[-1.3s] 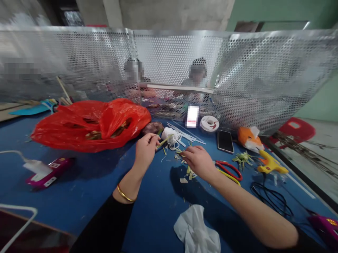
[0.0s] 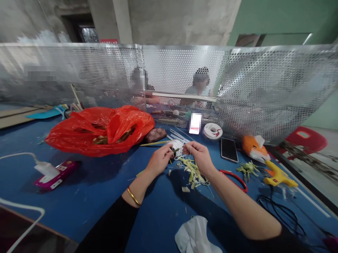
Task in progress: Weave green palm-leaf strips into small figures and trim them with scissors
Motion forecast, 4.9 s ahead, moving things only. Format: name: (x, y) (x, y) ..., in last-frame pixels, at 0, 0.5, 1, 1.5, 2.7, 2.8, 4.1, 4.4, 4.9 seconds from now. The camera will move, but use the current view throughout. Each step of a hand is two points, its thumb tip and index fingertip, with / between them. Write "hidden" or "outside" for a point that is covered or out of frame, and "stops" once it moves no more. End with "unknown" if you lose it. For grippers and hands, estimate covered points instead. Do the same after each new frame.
bundle of green palm-leaf strips: (156, 162) (155, 164) (159, 183) (154, 177) (153, 175) (153, 175) (153, 175) (152, 174) (165, 177)
red and yellow handled scissors: (224, 175) (224, 175) (224, 175) (219, 173) (195, 169) (193, 167) (191, 168) (205, 165) (221, 177)
left hand: (172, 153)/(174, 158) (166, 149)/(169, 153) (171, 154)/(171, 156) (162, 148)/(163, 149) (160, 146)/(162, 148) (160, 146)/(162, 148) (162, 145)/(162, 148) (160, 145)/(160, 147) (185, 153)/(180, 158)
right hand: (185, 145)/(184, 149) (183, 143)/(181, 146) (201, 182)/(195, 170) (237, 186)/(226, 171) (194, 159)/(187, 169) (192, 158)/(186, 168) (190, 159)/(185, 167) (195, 163)/(194, 159) (221, 178)/(221, 174)

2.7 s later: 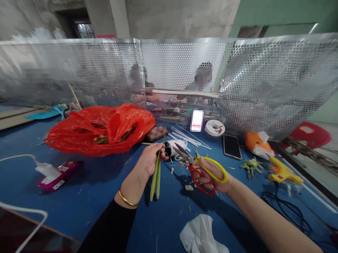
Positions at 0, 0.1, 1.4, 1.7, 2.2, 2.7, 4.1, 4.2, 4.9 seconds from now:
bundle of green palm-leaf strips: (156, 174) (156, 174) (156, 174) (155, 173) (169, 176) (185, 189) (185, 172) (186, 175) (186, 171)
red and yellow handled scissors: (200, 167) (197, 166) (195, 166) (209, 163) (225, 174) (241, 176) stops
left hand: (162, 145)/(164, 146) (162, 145)/(164, 146) (164, 144)/(164, 146) (163, 143)/(163, 145) (188, 151)/(184, 157) (212, 170)/(205, 176) (204, 169)/(205, 171) (207, 174)/(208, 179) (204, 167)/(205, 170)
right hand: (197, 157)/(190, 167) (195, 156)/(189, 166) (193, 157)/(188, 165) (199, 161)/(197, 157) (224, 175)/(224, 171) (206, 178)/(203, 176) (224, 171)/(221, 174) (224, 171)/(220, 174) (216, 181)/(209, 184)

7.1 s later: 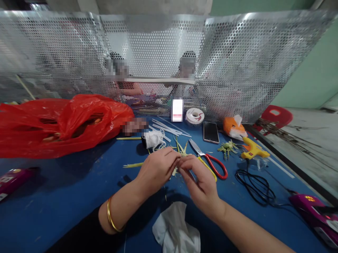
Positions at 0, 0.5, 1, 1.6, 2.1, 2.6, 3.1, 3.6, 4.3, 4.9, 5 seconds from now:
bundle of green palm-leaf strips: (158, 162) (160, 162) (166, 164) (159, 162) (160, 167) (159, 165) (165, 168) (159, 166) (162, 169) (165, 167) (166, 168)
left hand: (179, 159)/(181, 162) (178, 158)/(181, 159) (186, 169)/(189, 172) (175, 155)/(179, 155) (177, 160)/(184, 161) (175, 160)/(182, 162) (184, 169)/(188, 173) (175, 155)/(178, 156) (179, 161)/(183, 164) (177, 154)/(177, 155) (178, 156)/(177, 155)
right hand: (183, 171)/(181, 177) (180, 177)/(174, 182) (194, 153)/(194, 160) (182, 168)/(177, 173) (181, 168)/(180, 176) (180, 172)/(179, 179) (191, 153)/(193, 160) (181, 169)/(177, 173) (182, 168)/(182, 178) (184, 158)/(184, 158) (180, 159)/(180, 157)

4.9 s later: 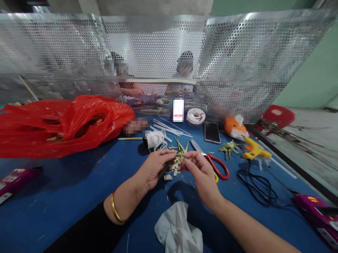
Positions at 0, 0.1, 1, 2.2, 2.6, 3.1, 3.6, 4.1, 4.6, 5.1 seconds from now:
left hand: (178, 154)/(178, 155) (179, 156)/(178, 155) (182, 157)/(182, 158) (182, 157)/(184, 157) (183, 155)/(181, 161) (182, 157)/(182, 157) (180, 157)/(184, 155) (182, 160)/(183, 156) (179, 161)/(184, 159) (179, 157)/(180, 155)
right hand: (186, 158)/(186, 158) (181, 159)/(181, 158) (180, 165)/(184, 170) (181, 161)/(180, 171) (185, 162)/(180, 172) (181, 160)/(183, 166) (186, 161)/(184, 168) (183, 162)/(180, 166) (184, 163)/(182, 169) (184, 163)/(182, 165)

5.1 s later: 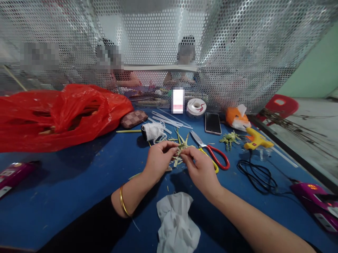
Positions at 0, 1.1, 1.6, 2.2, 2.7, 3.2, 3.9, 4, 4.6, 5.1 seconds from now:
bundle of green palm-leaf strips: (161, 161) (166, 157) (168, 159) (161, 177) (164, 176) (168, 173) (164, 168) (165, 167) (164, 166) (165, 162)
left hand: (178, 148)/(180, 147) (179, 154)/(183, 152) (183, 154)/(184, 155) (185, 161)/(185, 162) (180, 171)/(184, 172) (189, 166)/(185, 168) (182, 154)/(180, 156) stops
right hand: (183, 154)/(181, 156) (180, 152)/(181, 158) (184, 148)/(187, 156) (185, 153)/(181, 149) (184, 159)/(179, 156) (185, 156)/(180, 154) (183, 157)/(185, 161) (183, 156)/(184, 161) (188, 148)/(189, 154) (183, 154)/(181, 155)

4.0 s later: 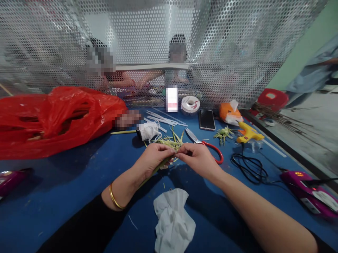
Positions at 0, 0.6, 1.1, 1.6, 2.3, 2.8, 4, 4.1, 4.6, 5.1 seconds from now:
bundle of green palm-leaf strips: (160, 166) (159, 165) (160, 161) (157, 161) (157, 159) (156, 159) (155, 160) stops
left hand: (176, 151)/(175, 154) (177, 150)/(174, 151) (176, 150)/(174, 152) (175, 150)/(177, 151) (175, 150)/(177, 152) (175, 149)/(177, 152) (175, 149)/(175, 151) (176, 148)/(176, 151) (174, 147)/(173, 148) (172, 145)/(172, 147)
right hand: (177, 154)/(179, 159) (182, 145)/(183, 152) (177, 152)/(176, 153) (177, 148)/(176, 150) (178, 149)/(179, 151) (182, 147)/(183, 151) (182, 147)/(180, 152) (182, 148)/(181, 154) (180, 150)/(178, 154) (179, 152)/(177, 155)

